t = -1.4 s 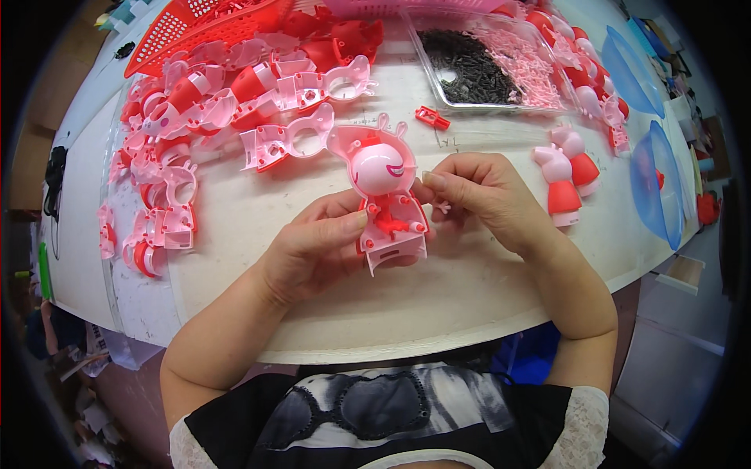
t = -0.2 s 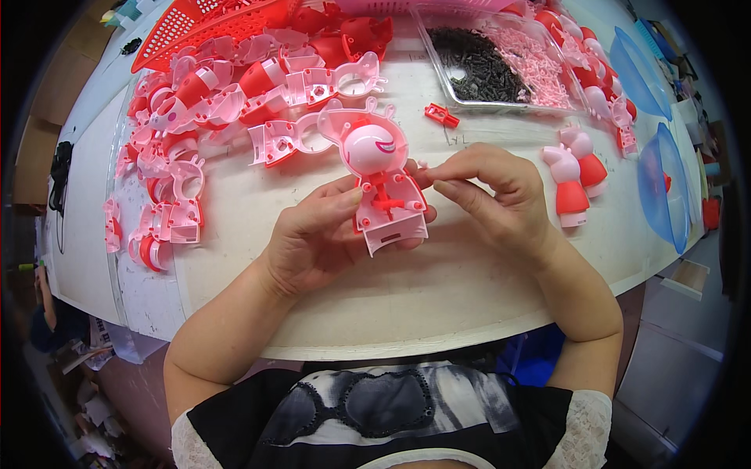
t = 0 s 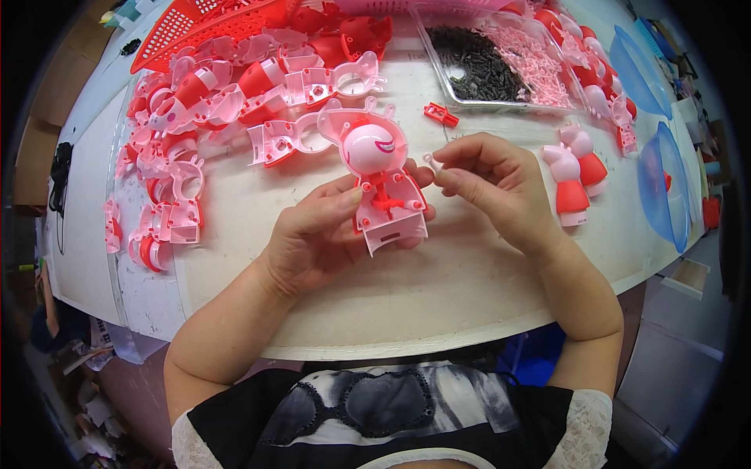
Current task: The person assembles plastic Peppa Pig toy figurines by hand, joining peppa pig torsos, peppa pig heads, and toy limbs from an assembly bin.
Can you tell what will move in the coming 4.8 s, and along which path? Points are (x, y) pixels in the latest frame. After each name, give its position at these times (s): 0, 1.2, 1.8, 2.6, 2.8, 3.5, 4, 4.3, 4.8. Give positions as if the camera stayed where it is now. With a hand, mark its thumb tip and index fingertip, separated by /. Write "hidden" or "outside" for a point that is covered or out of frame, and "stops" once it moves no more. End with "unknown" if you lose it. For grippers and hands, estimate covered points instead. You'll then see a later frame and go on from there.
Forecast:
open pink pig toy body with head: (381, 182) (395, 186) (405, 211) (390, 185) (388, 183) (395, 191) (399, 197) (397, 198) (380, 182)
small pink toy arm: (434, 164) (423, 178) (440, 207) (432, 179) (435, 173) (430, 191) stops
left hand: (358, 180)/(409, 162) (369, 191)/(411, 188) (380, 226)/(426, 203) (373, 191)/(414, 177) (370, 186)/(410, 173) (378, 215)/(418, 188) (387, 234)/(420, 196) (381, 229)/(423, 198) (363, 203)/(409, 174)
right hand: (447, 176)/(436, 161) (450, 200)/(432, 187) (440, 206)/(423, 197) (441, 192)/(444, 190) (443, 186)/(444, 180) (438, 181)/(424, 207) (434, 203)/(431, 222) (437, 212)/(439, 225) (448, 204)/(441, 200)

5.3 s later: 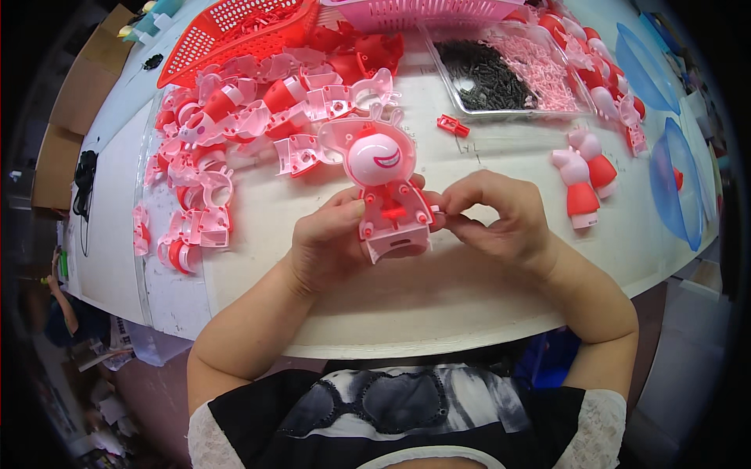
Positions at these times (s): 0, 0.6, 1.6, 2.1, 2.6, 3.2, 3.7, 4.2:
open pink pig toy body with head: (385, 191) (402, 213) (403, 210) (390, 176) (409, 194) (412, 201) (403, 196) (404, 191)
small pink toy arm: (438, 210) hidden hidden (454, 187) (447, 189) (435, 198) stops
left hand: (359, 198)/(415, 175) (380, 233)/(432, 215) (383, 236)/(431, 207) (366, 177)/(411, 165) (389, 199)/(425, 184) (400, 218)/(434, 198) (385, 204)/(423, 186) (382, 199)/(421, 182)
right hand: (451, 218)/(450, 208) (442, 213)/(437, 230) (451, 237)/(438, 213) (466, 182)/(467, 170) (460, 182)/(461, 176) (446, 194)/(456, 191) (466, 169)/(456, 154) (560, 86)/(558, 78)

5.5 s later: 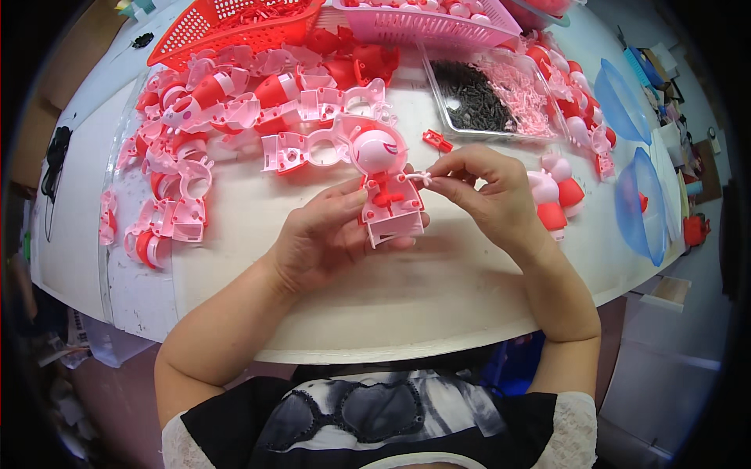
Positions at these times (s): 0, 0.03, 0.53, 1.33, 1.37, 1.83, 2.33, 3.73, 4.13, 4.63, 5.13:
open pink pig toy body with head: (385, 181) (386, 182) (389, 182) (396, 187) (396, 187) (399, 191) (403, 194) (400, 196) (406, 200) (418, 242) (419, 245)
small pink toy arm: (414, 176) (415, 177) (418, 183) (423, 193) (423, 193) (425, 199) (427, 203) (430, 202) (435, 208) (445, 252) (446, 255)
small pink toy arm: (428, 181) (429, 182) (453, 156) (450, 150) (450, 150) (440, 170) (440, 172) (445, 195) (464, 203) (420, 211) (409, 215)
left hand: (363, 184)/(400, 173) (366, 187)/(402, 175) (370, 183)/(402, 176) (376, 185)/(411, 185) (376, 185)/(410, 185) (380, 192)/(415, 190) (384, 194)/(418, 192) (381, 208)/(417, 193) (380, 205)/(421, 197) (389, 229)/(434, 233) (393, 232)/(433, 236)
right hand: (434, 183)/(430, 173) (435, 184)/(430, 171) (454, 167)/(442, 153) (460, 152)/(453, 158) (459, 152)/(453, 158) (457, 182)/(443, 167) (453, 173)/(448, 166) (451, 203)/(444, 188) (474, 198)/(470, 184) (429, 207)/(426, 198) (417, 215)/(417, 205)

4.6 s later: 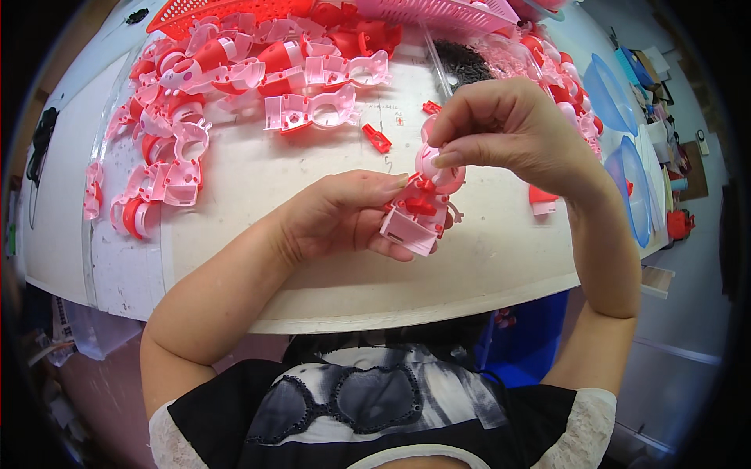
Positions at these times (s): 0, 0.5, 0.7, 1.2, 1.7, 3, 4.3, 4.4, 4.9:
open pink pig toy body with head: (426, 199) (426, 203) (425, 205) (426, 213) (432, 217) (421, 169) (413, 171) (410, 171) (390, 172)
small pink toy arm: (453, 210) (454, 213) (452, 214) (450, 224) (459, 226) hidden (452, 179) (450, 177) (435, 179)
small pink toy arm: (433, 162) (420, 167) (412, 176) (410, 182) (408, 187) (395, 157) (378, 178) (373, 179) (359, 192)
left hand: (402, 178)/(438, 196) (407, 182)/(436, 200) (407, 184)/(437, 201) (411, 205)/(434, 212) (415, 209)/(439, 208) (402, 173)/(432, 177) (395, 201)/(431, 167) (394, 204)/(429, 165) (378, 215)/(414, 164)
right hand: (443, 157)/(438, 150) (430, 167)/(428, 159) (427, 171)/(426, 160) (425, 183)/(419, 166) (430, 199)/(417, 181) (466, 177)/(439, 162) (510, 152)/(471, 132) (517, 141)/(481, 120) (470, 193)/(457, 160)

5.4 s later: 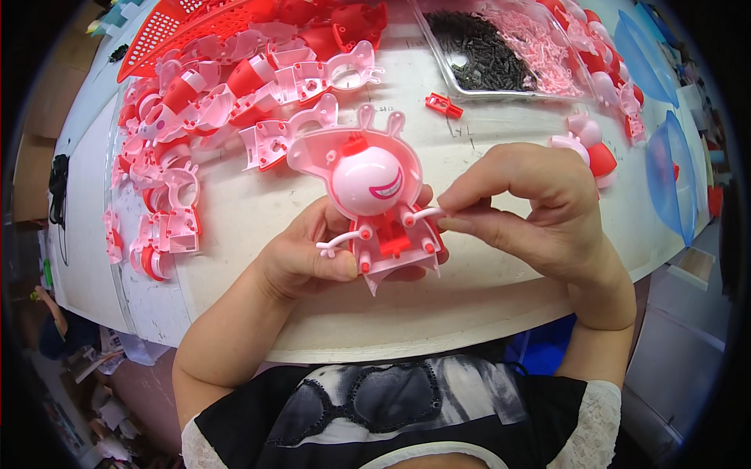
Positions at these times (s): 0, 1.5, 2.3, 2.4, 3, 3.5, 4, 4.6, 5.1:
open pink pig toy body with head: (378, 209) (382, 199) (390, 193) (390, 189) (401, 187) (408, 188) (405, 192) (403, 202) (403, 204)
small pink toy arm: (428, 212) (431, 196) (441, 197) (439, 193) (445, 192) (451, 191) (449, 198) (447, 206) (441, 208)
small pink toy arm: (343, 238) (344, 219) (350, 210) (349, 207) (364, 206) (372, 205) (371, 206) (367, 217) (369, 225)
left hand: (352, 279)/(419, 192) (360, 254)/(409, 175) (367, 248)/(418, 175) (365, 245)/(415, 170) (378, 243)/(419, 180) (383, 247)/(426, 185) (375, 243)/(428, 191) (377, 259)/(426, 201) (377, 250)/(417, 200)
right hand: (456, 224)/(453, 206) (457, 221)/(448, 193) (477, 190)/(477, 157) (480, 189)/(480, 161) (472, 204)/(449, 191) (462, 216)/(420, 205) (459, 221)/(419, 209) (533, 160)/(482, 140) (517, 53)/(511, 47)

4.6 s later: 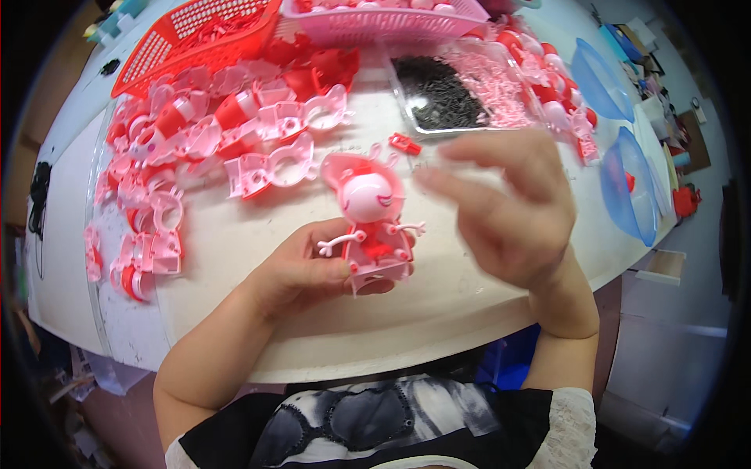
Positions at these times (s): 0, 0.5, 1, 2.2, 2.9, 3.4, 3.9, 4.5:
open pink pig toy body with head: (372, 225) (371, 228) (365, 237) (365, 236) (363, 236) (361, 203) (364, 197) (366, 192)
small pink toy arm: (410, 227) (405, 231) (404, 241) (403, 240) (401, 243) (397, 203) (394, 194) (383, 188)
small pink toy arm: (340, 239) (342, 247) (335, 257) (336, 256) (333, 256) (329, 212) (335, 202) (340, 196)
left hand: (351, 272)/(392, 226) (350, 267)/(384, 226) (343, 278)/(378, 235) (344, 273)/(379, 238) (339, 274)/(378, 235) (331, 225)/(378, 206) (334, 212)/(376, 198) (337, 199)/(379, 195)
right hand: (482, 183)/(437, 168) (475, 91)/(470, 86) (453, 97)/(435, 97) (442, 89)/(439, 89) (435, 99)/(429, 100) (443, 85)/(437, 80) (401, 206)/(394, 191) (393, 199)/(388, 191)

